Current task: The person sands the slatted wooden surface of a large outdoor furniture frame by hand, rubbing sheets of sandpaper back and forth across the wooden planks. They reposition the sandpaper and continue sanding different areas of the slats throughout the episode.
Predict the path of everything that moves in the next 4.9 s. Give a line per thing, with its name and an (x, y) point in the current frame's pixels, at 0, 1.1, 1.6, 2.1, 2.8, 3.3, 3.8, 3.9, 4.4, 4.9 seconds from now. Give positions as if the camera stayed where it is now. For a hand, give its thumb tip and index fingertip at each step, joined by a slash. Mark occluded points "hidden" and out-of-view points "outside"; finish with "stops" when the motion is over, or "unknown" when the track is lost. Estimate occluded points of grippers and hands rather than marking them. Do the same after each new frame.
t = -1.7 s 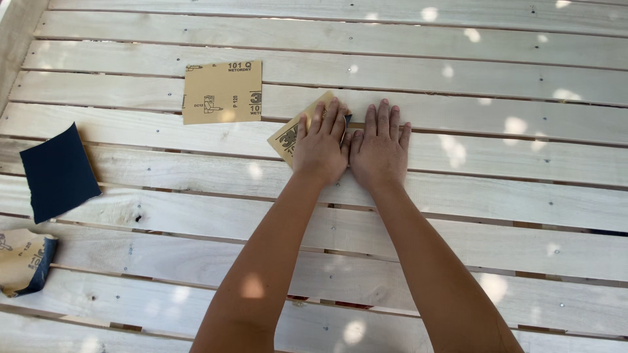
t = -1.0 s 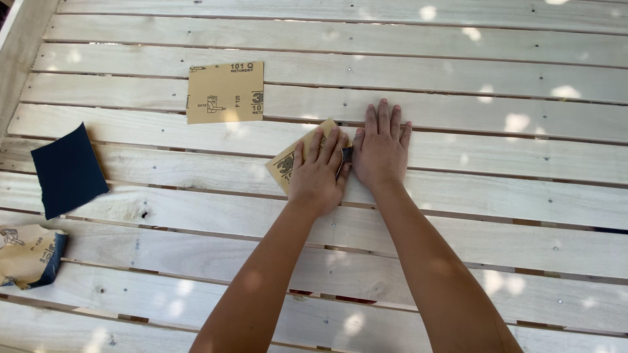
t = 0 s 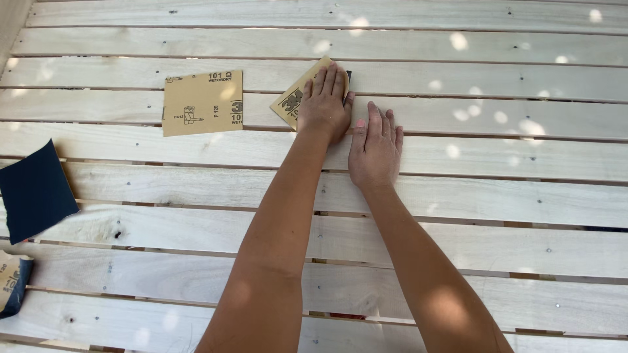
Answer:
folded tan sandpaper: (309, 95) (295, 192) (295, 123) (281, 121) (277, 148) (276, 180) (277, 96) (277, 112) (273, 118) (271, 189)
left hand: (353, 93)/(342, 67) (339, 200)/(332, 165) (337, 125)/(327, 98) (321, 119)/(310, 92) (320, 148)/(313, 119) (320, 187)/(313, 154) (320, 90)/(306, 64) (319, 110)/(304, 84) (314, 115)/(301, 87) (313, 196)/(306, 161)
right hand: (361, 121)/(372, 105) (356, 121)/(365, 108) (348, 125)/(361, 109) (331, 145)/(343, 119) (330, 139)/(345, 114) (329, 133)/(342, 109) (327, 136)/(340, 109) (326, 133)/(340, 108) (326, 136)/(340, 109) (328, 129)/(340, 106)

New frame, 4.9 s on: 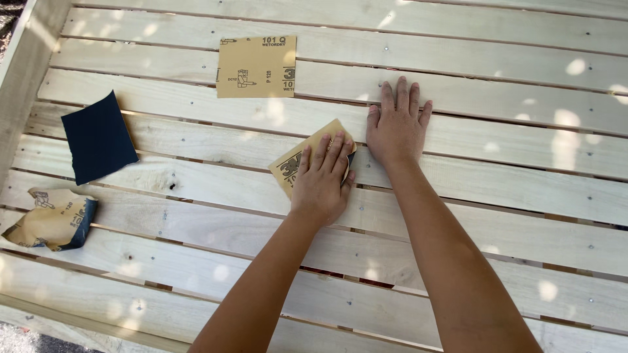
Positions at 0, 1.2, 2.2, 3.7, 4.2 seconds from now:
folded tan sandpaper: (310, 161) (334, 67) (340, 126) (343, 126) (343, 67)
left hand: (352, 172)/(348, 137) (379, 62)/(369, 34) (383, 140)/(378, 108) (386, 137)/(379, 102) (388, 66)/(378, 38)
right hand: (374, 106)/(388, 82) (385, 101)/(397, 82) (396, 100)/(410, 80) (400, 99)/(410, 83) (401, 100)/(415, 83)

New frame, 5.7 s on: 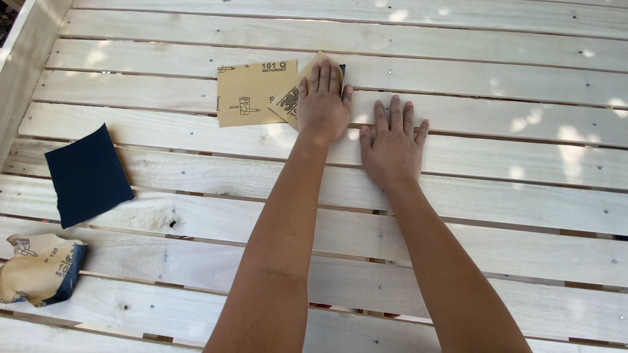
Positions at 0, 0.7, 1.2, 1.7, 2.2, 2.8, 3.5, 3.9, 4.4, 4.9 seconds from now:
folded tan sandpaper: (307, 92) (313, 92) (310, 139) (315, 179) (320, 93) (314, 132) (307, 121) (321, 123) (343, 126) (348, 125)
left hand: (350, 87)/(335, 62) (356, 88)/(342, 62) (353, 141)/(348, 112) (358, 188)/(352, 153) (366, 88)/(351, 61) (354, 131)/(342, 111) (305, 132)/(300, 121) (326, 141)/(339, 120) (352, 143)/(365, 123) (362, 147)/(373, 126)
right hand: (365, 128)/(381, 103) (368, 126)/(379, 104) (373, 120)/(382, 104) (373, 141)/(381, 115) (377, 133)/(389, 109) (374, 134)/(387, 109) (375, 130)/(392, 105) (381, 129)/(396, 106) (391, 123)/(405, 104) (408, 113)/(421, 97)

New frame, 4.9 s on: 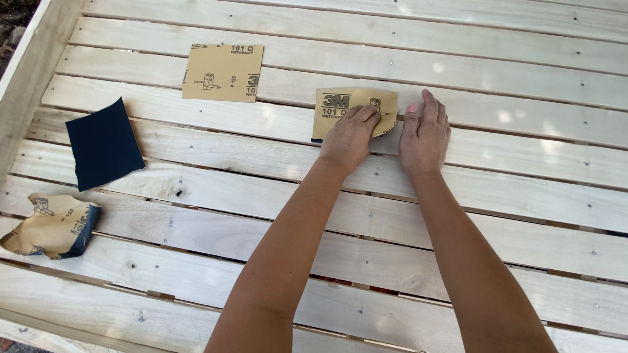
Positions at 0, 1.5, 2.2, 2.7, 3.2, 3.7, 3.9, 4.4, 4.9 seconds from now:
folded tan sandpaper: (353, 115) (205, 98) (220, 106) (245, 117) (211, 93) (225, 96) (228, 118) (234, 119) (245, 129)
flat tan sandpaper sheet: (223, 73) (223, 73) (223, 73) (223, 73) (179, 45) (168, 45) stops
left hand: (365, 138)/(377, 117) (213, 117)/(222, 97) (232, 126)/(239, 107) (248, 123)/(249, 96) (248, 98)/(231, 68) (264, 88)/(256, 64) (271, 110)/(262, 83) (281, 106)/(264, 78) (286, 123)/(270, 93)
right hand: (411, 105)/(426, 91) (383, 101)/(407, 82) (351, 106)/(362, 93) (321, 112)/(332, 97) (318, 117)/(333, 97) (315, 120)/(333, 95) (315, 117)/(334, 93) (316, 114)/(334, 91) (307, 140)/(325, 114)

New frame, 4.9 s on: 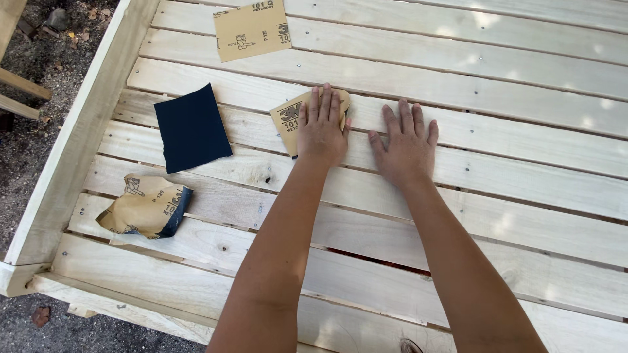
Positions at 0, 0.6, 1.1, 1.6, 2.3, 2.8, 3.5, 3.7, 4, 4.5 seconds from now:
folded tan sandpaper: (309, 120) (298, 134) (285, 119) (284, 123) (277, 119) (287, 137) (295, 120) (289, 169) (293, 142) (290, 169)
left hand: (352, 115)/(336, 84) (342, 132)/(330, 102) (329, 103)/(309, 77) (329, 112)/(309, 87) (321, 104)/(304, 78) (332, 132)/(321, 102) (341, 115)/(332, 88) (336, 174)/(326, 139) (339, 137)/(330, 109) (332, 173)/(331, 144)
right hand: (372, 133)/(389, 107) (375, 130)/(390, 106) (375, 129)/(391, 105) (373, 127)/(389, 102) (370, 128)/(385, 103) (354, 159)/(384, 131) stops

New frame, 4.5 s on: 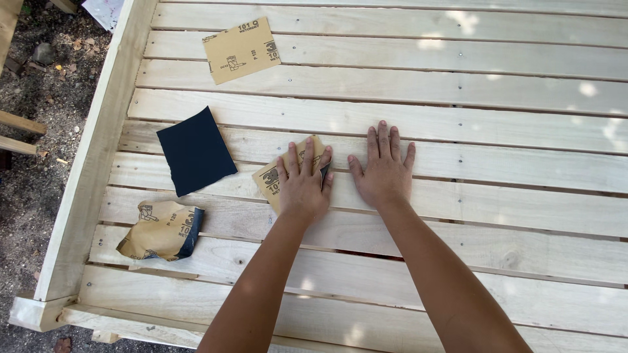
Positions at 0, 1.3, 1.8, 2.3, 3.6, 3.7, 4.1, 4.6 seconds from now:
folded tan sandpaper: (290, 175) (288, 140) (289, 178) (290, 183) (292, 195) (292, 168) (292, 178) (287, 129)
left hand: (331, 174)/(327, 147) (329, 134)/(318, 105) (331, 181)/(325, 148) (333, 184)/(327, 154) (332, 200)/(329, 171) (333, 165)/(328, 135) (337, 177)/(327, 146) (329, 126)/(316, 99)

